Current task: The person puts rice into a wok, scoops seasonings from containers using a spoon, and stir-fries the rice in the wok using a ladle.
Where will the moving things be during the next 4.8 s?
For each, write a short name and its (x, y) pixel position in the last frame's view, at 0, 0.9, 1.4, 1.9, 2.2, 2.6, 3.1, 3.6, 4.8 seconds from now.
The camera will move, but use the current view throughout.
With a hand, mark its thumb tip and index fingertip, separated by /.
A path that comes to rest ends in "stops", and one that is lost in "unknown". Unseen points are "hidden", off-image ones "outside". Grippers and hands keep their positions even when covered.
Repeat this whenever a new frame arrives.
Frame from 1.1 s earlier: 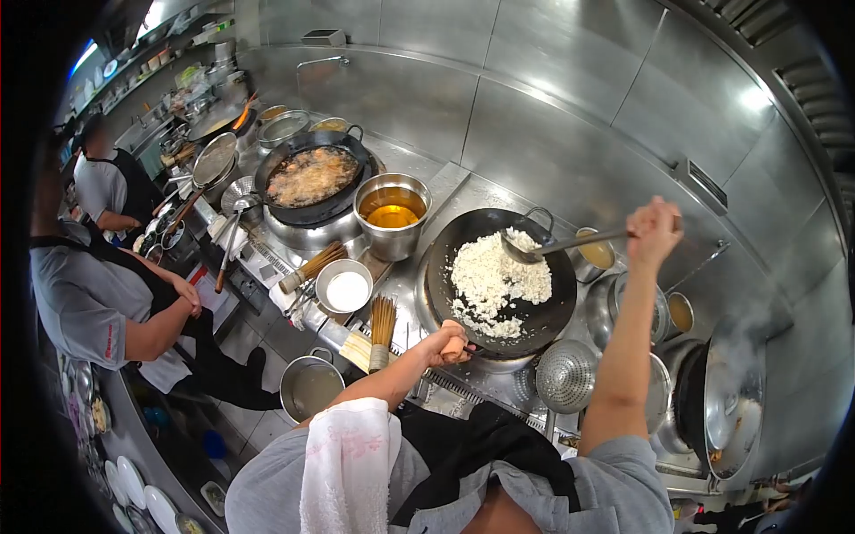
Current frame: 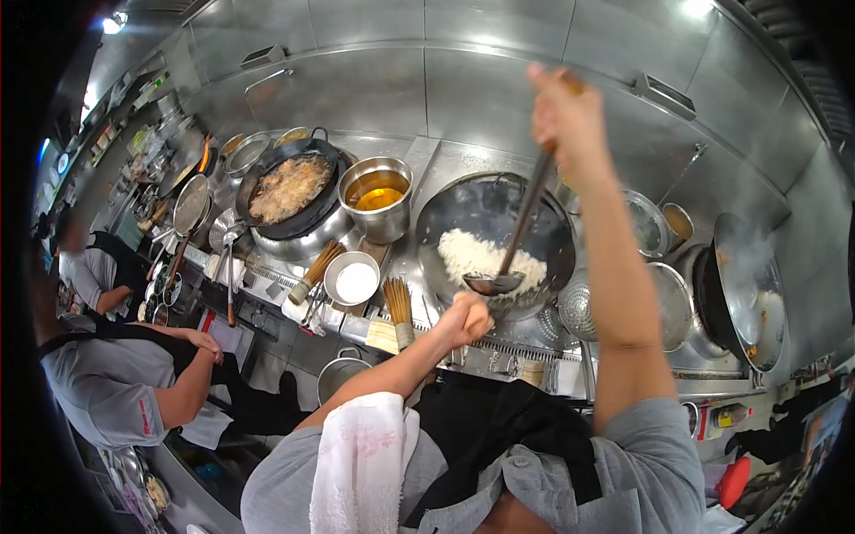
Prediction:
black wok with rice: (496, 248) (498, 232) (498, 230) (497, 231) (499, 230) (499, 230) (503, 238) (489, 251) (491, 248)
long metal ladle with wooden grip: (524, 218) (525, 192) (504, 171) (511, 224) (501, 258) (509, 261) (545, 327) (533, 330) (548, 339)
folded orange cloth: (474, 315) (467, 293) (468, 292) (464, 292) (413, 338) (470, 300) (489, 313) (456, 331) (460, 336)
left hand: (478, 301)/(478, 305) (476, 282)/(476, 284) (475, 278)/(477, 283) (475, 275)/(477, 284) (419, 322)/(429, 330) (480, 278)/(478, 286) (491, 290)/(494, 295) (462, 311)/(465, 318) (470, 312)/(470, 315)
right hand: (536, 73)/(553, 96) (554, 110)/(565, 130) (499, 97)/(516, 117) (549, 191)/(554, 208) (543, 414)/(548, 407) (523, 282)/(501, 288) (598, 396)/(589, 363) (571, 409)/(574, 380) (603, 412)/(596, 384)

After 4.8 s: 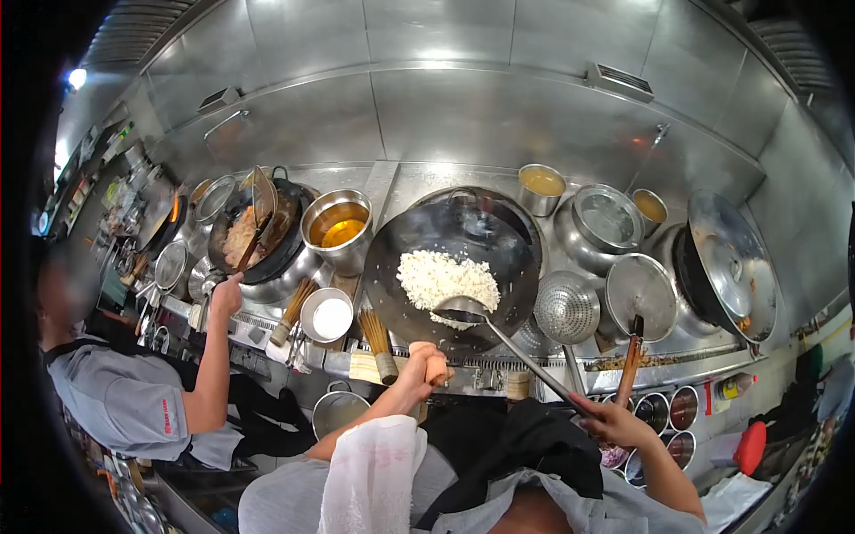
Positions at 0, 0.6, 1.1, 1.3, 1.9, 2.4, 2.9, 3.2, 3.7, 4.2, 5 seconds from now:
black wok with rice: (453, 270) (464, 272) (462, 270) (463, 252) (462, 252) (462, 252) (462, 252) (464, 255) (460, 269) (455, 265) (450, 259)
long metal ladle with wooden grip: (520, 355) (515, 343) (504, 315) (507, 286) (494, 275) (490, 293) (505, 253) (495, 306) (516, 356) (480, 319) (484, 308)
folded orange cloth: (432, 363) (449, 352) (447, 358) (441, 336) (455, 414) (324, 474) (408, 363) (446, 334) (454, 362) (426, 350) (414, 340)
left hand: (438, 339)/(438, 342) (448, 330)/(447, 335) (451, 344)/(453, 344) (447, 318)/(449, 325) (458, 444)/(483, 408) (357, 495)/(352, 463) (414, 350)/(412, 346) (449, 315)/(450, 317) (456, 335)/(456, 332) (432, 340)/(435, 344) (422, 326)/(425, 329)
right hand: (585, 421)/(574, 393) (570, 409)/(564, 381) (541, 388)/(538, 357) (547, 381)/(546, 346) (532, 335)/(527, 302) (526, 337)/(520, 313) (519, 296)/(523, 268) (553, 351)/(537, 323) (585, 419)/(577, 394) (518, 400)/(519, 370) (496, 384)/(506, 358)

